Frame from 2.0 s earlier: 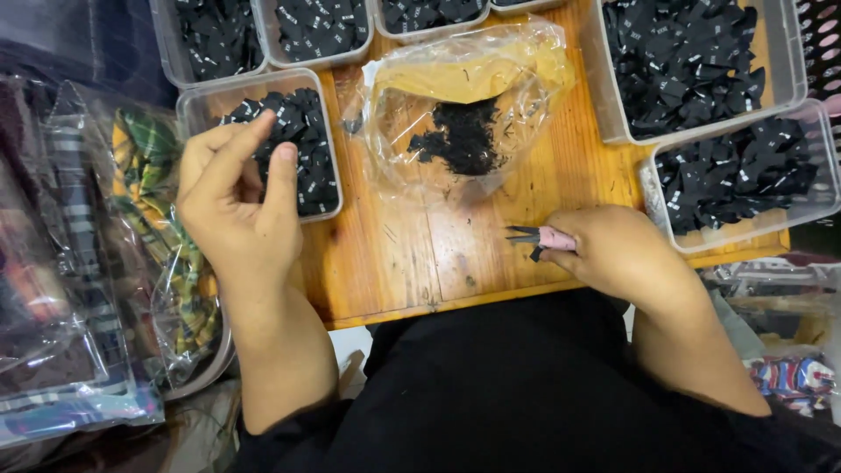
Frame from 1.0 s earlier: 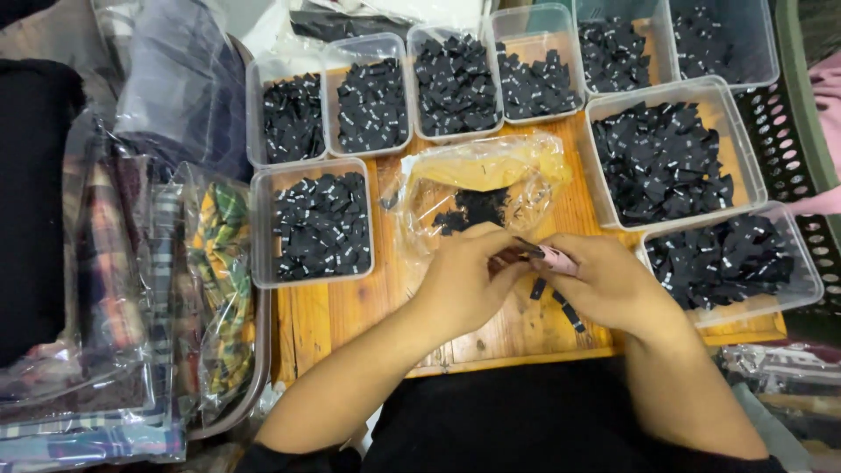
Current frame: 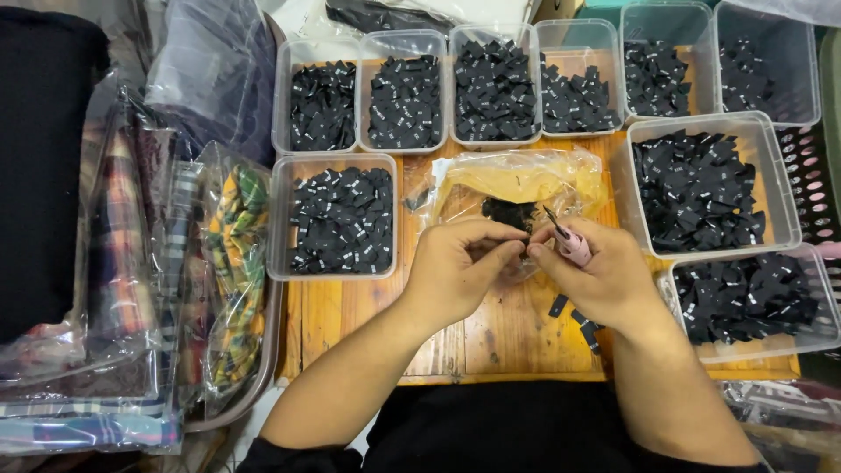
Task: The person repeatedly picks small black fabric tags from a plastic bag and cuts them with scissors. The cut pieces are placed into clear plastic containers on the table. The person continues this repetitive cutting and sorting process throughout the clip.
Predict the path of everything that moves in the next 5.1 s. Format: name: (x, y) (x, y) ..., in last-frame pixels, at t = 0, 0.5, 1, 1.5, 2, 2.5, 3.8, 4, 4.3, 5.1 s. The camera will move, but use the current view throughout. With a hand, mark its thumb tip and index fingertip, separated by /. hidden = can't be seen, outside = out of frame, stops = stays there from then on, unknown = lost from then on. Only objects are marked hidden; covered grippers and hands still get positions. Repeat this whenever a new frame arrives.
pink-handled thread snips: (568, 239) (571, 232) (551, 233) (532, 246) (526, 246) (525, 246) (565, 230) (561, 231) (556, 236) (562, 242)
small black fabric tag: (526, 246) (526, 244) (512, 233) (512, 237) (511, 241) (512, 241) (500, 228) (501, 226) (506, 230) (515, 238)
left hand: (522, 244)/(526, 234) (520, 239)/(522, 230) (503, 228)/(506, 224) (502, 229)/(507, 227) (501, 234)/(505, 230) (502, 235)/(506, 231) (496, 230)/(498, 221) (501, 229)/(504, 207) (497, 228)/(499, 218) (503, 239)/(498, 232)
right hand: (532, 250)/(529, 242) (531, 244)/(530, 236) (539, 242)/(524, 235) (530, 253)/(515, 255) (525, 250)/(512, 253) (521, 250)/(513, 260) (581, 231)/(552, 262) (577, 235)/(552, 265) (556, 245)/(539, 240) (518, 250)/(521, 232)

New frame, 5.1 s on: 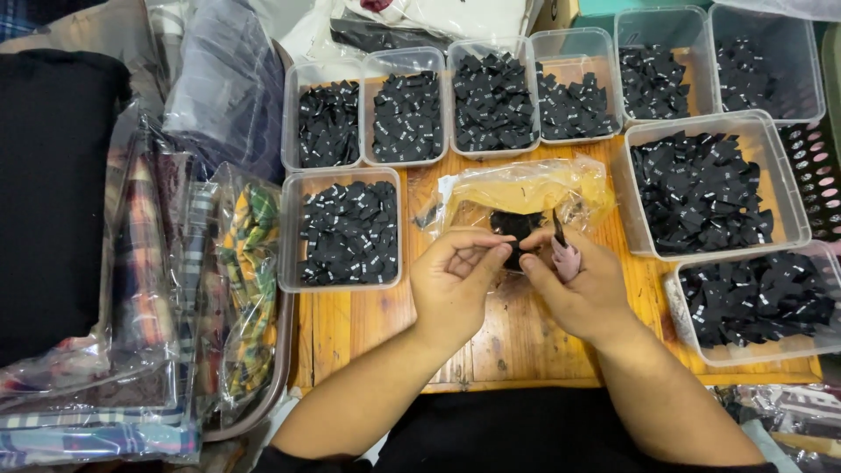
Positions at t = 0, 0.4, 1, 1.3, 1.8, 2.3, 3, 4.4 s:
pink-handled thread snips: (562, 250) (571, 251) (553, 250) (537, 260) (537, 264) (537, 261) stops
left hand: (503, 248)/(498, 242) (516, 255)/(506, 245) (501, 243)/(503, 224) (499, 242)/(505, 233) (510, 246)/(514, 240) stops
right hand: (519, 259)/(522, 241) (527, 251)/(527, 244) (561, 258)/(529, 266) (533, 271)/(534, 279) (528, 273)/(539, 284) (530, 272)/(538, 284) (538, 273)/(539, 280) (544, 269)/(543, 285)

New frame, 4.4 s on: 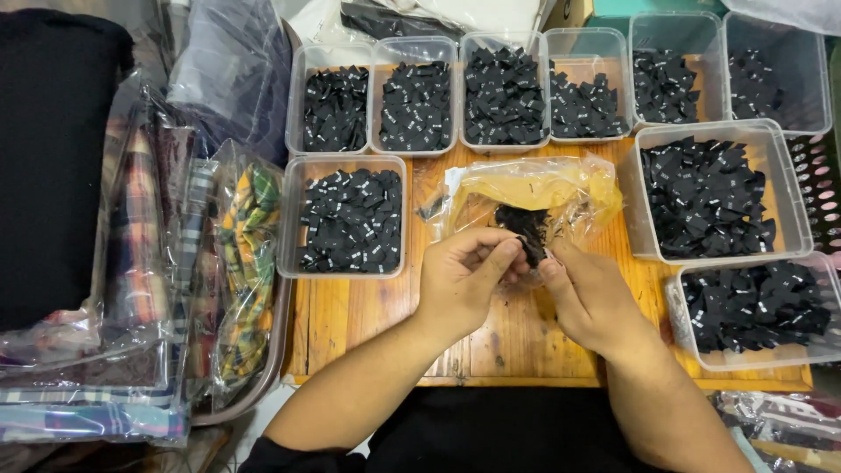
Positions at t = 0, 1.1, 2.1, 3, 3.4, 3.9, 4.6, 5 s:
pink-handled thread snips: (548, 254) (575, 242) (564, 308) (603, 253) (602, 249) (593, 250) (556, 266) (552, 265)
small black fabric tag: (526, 247) (504, 246) hidden hidden hidden hidden hidden hidden
small black fabric tag: (564, 314) (564, 314) hidden (556, 256) (546, 253) stops
left hand: (515, 242)/(522, 237) (480, 241)/(512, 242) (342, 228)/(345, 214) (546, 262)/(557, 248) (532, 253)/(541, 228) (533, 245)/(542, 236) (531, 243)/(538, 242) (532, 247)/(539, 248)
right hand: (551, 265)/(549, 282) (584, 252)/(575, 279) (569, 327)/(576, 311) (551, 259)/(563, 252) (561, 256)/(563, 245) (549, 248)/(552, 236) (562, 274)/(543, 286) (559, 274)/(540, 282)

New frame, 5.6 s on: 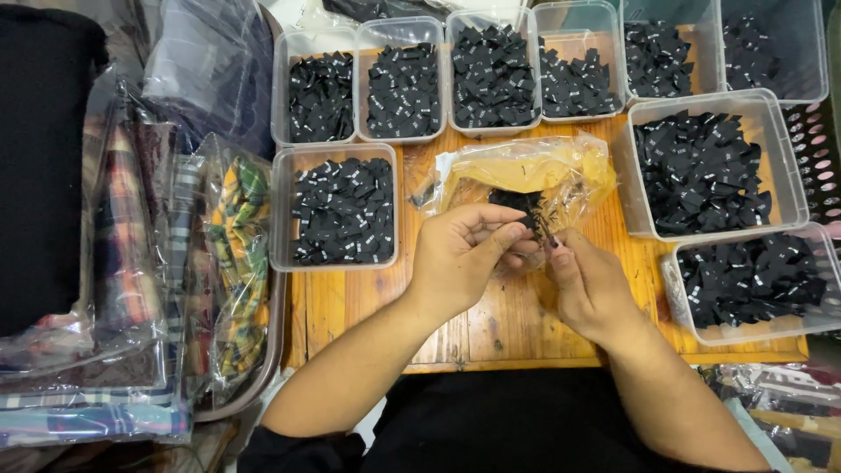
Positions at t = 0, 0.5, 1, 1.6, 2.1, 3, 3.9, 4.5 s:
right hand: (564, 250)/(545, 262) (554, 250)/(534, 260) (550, 250)/(533, 260) (551, 249)/(535, 261) (548, 248)/(536, 259) stops

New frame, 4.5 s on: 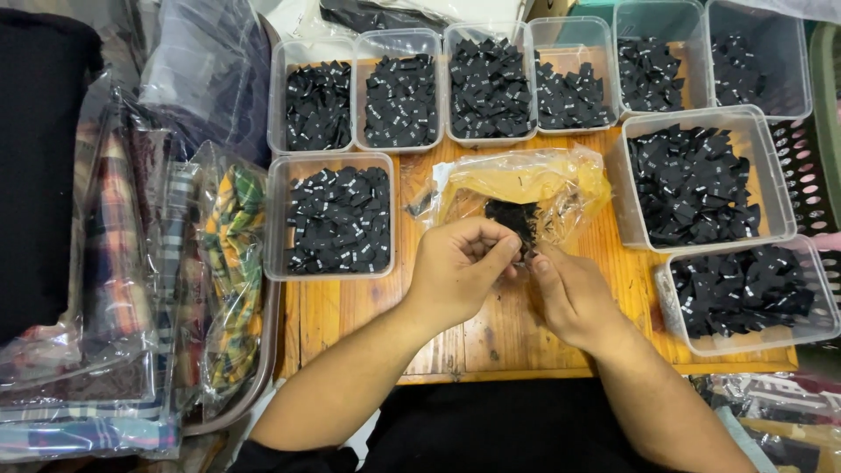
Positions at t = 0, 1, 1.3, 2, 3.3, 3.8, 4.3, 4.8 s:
pink-handled thread snips: (536, 255) (547, 248) (551, 248) (540, 253) (566, 246) (560, 249) (546, 252) (537, 251)
small black fabric tag: (524, 246) (508, 230) (514, 228) (527, 249) (511, 233) (508, 230) (512, 228) (521, 241)
left hand: (513, 240)/(519, 242) (491, 220)/(517, 223) (506, 230)/(515, 224) (519, 240)/(521, 237) (509, 236)/(513, 211) (508, 233)/(510, 208) (510, 230)/(511, 217) (509, 233)/(514, 226)
right hand: (542, 257)/(533, 284) (565, 249)/(547, 288) (569, 249)/(553, 289) (544, 258)/(530, 275) (578, 251)/(550, 280) (573, 253)/(544, 278) (561, 257)/(539, 281) (538, 259)/(526, 267)

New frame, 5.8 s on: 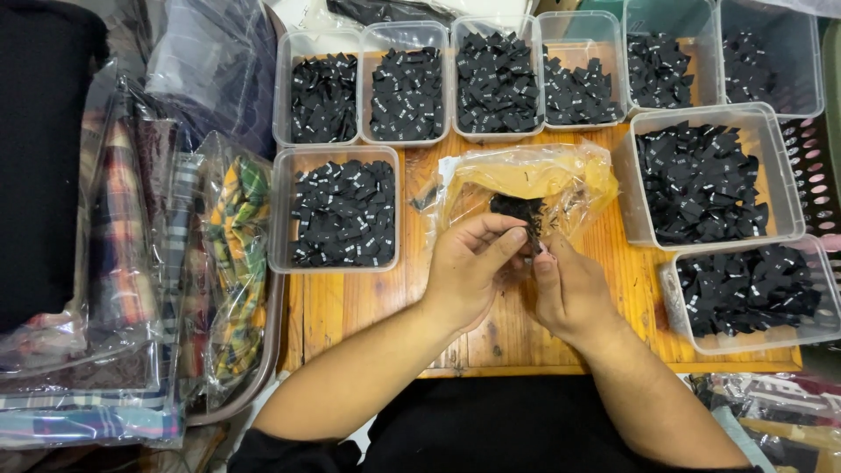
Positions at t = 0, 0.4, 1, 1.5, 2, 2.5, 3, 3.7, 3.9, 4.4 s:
pink-handled thread snips: (541, 246) (542, 247) (542, 248) (545, 246) (563, 244) (565, 253) (571, 264) (594, 257) stops
small black fabric tag: (530, 238) (530, 239) (531, 240) (528, 236) (519, 229) (505, 214) (514, 222) (478, 125) (484, 115) (391, 127)
left hand: (523, 234)/(525, 227) (523, 237)/(524, 228) (525, 236)/(526, 229) (519, 231)/(520, 224) (516, 230)/(523, 212) (494, 219)/(498, 192) (509, 226)/(511, 210) (472, 134)/(472, 99) (480, 123)/(482, 91) (394, 140)/(403, 125)
right hand: (542, 252)/(526, 259) (547, 253)/(529, 261) (539, 252)/(528, 264) (558, 251)/(537, 268) (560, 249)/(554, 233) (551, 254)/(551, 226) (545, 274)/(548, 230) (568, 258)/(582, 237) stops

